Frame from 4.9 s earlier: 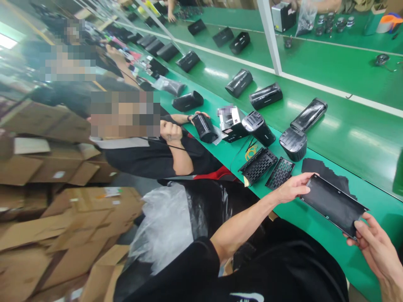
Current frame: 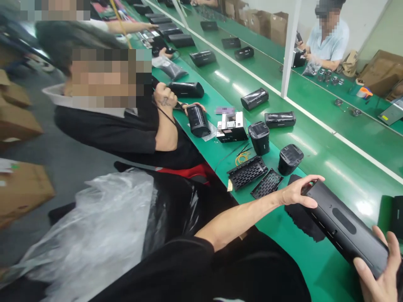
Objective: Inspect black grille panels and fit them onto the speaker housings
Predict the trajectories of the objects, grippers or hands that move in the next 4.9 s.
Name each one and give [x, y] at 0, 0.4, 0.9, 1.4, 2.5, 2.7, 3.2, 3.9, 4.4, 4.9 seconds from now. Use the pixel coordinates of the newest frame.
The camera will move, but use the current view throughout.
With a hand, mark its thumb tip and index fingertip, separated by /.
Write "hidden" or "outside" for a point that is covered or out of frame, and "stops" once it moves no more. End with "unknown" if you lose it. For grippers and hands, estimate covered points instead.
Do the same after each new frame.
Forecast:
black speaker housing: [346, 228] [332, 224] hidden hidden hidden hidden hidden hidden hidden hidden
black grille panel: [267, 185] [267, 185] [267, 185] [269, 190] [309, 214] [310, 211] [314, 217] [310, 220] [312, 226] [315, 224]
black mesh fabric sheet: hidden hidden hidden hidden [327, 223] [312, 219] [309, 221] [306, 222] [310, 227] [313, 226]
left hand: [316, 208]/[324, 180] [317, 203]/[316, 185] [275, 167]/[272, 168] [262, 184]/[261, 186] [304, 201]/[304, 217] [311, 212]/[307, 212] [307, 216]/[308, 215] [303, 204]/[301, 199] [306, 209]/[302, 202] [308, 207]/[304, 201]
right hand: [354, 256]/[384, 235] [342, 245]/[353, 231] unknown

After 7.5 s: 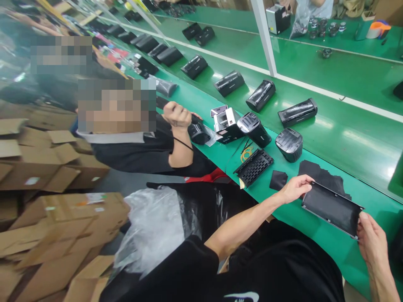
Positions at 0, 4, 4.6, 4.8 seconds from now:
black grille panel: [332, 210] [352, 182] hidden hidden
black speaker housing: [289, 144] [355, 182] [355, 192] [356, 191]
left hand: [316, 189]/[314, 185] [337, 175]/[343, 158] [317, 182]/[330, 142] [316, 178]/[324, 149]
right hand: [359, 212]/[357, 218] [356, 204]/[402, 172] [362, 226]/[401, 198] [366, 225]/[402, 192]

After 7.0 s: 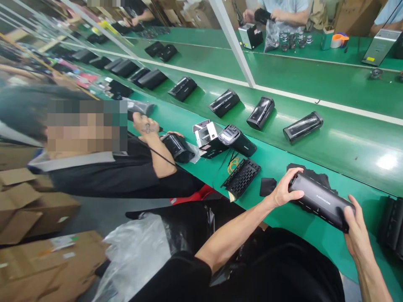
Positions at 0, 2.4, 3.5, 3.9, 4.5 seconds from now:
black grille panel: hidden [346, 188] [331, 186] [336, 191] [327, 192]
black mesh fabric sheet: hidden [309, 196] [321, 202] [333, 196] [325, 195]
left hand: [304, 197]/[304, 171] [300, 191]/[296, 190] [309, 189]/[308, 190] [322, 179]/[323, 181] [321, 175]/[319, 173]
right hand: [344, 206]/[348, 196] [341, 202]/[343, 202] [328, 205]/[328, 203] [339, 199]/[338, 204] [343, 198]/[344, 203]

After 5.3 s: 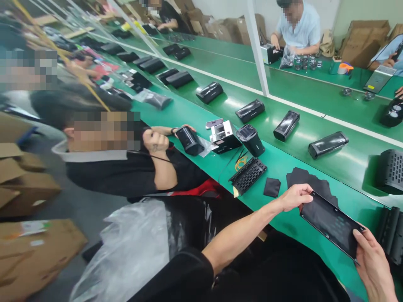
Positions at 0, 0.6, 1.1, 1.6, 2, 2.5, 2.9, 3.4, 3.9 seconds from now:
black grille panel: [331, 222] [355, 240] [352, 238] [329, 222] [336, 225] [335, 218] [338, 214] [337, 211] [336, 216]
black mesh fabric sheet: [330, 222] [348, 235] [343, 234] [326, 222] [332, 225] [329, 218] [329, 213] [331, 211] [332, 217]
left hand: [318, 200]/[311, 197] [334, 218]/[322, 210] [331, 218]/[319, 206] [313, 200]/[311, 194] [313, 208]/[314, 195] [314, 206]/[313, 192] [319, 204]/[316, 192] stops
right hand: [351, 228]/[351, 226] [374, 241]/[372, 236] [370, 240]/[366, 234] [350, 235]/[353, 235] [355, 236]/[355, 224] [356, 233]/[361, 225] [342, 238]/[337, 232] [339, 238]/[334, 229] [359, 225]/[352, 223]

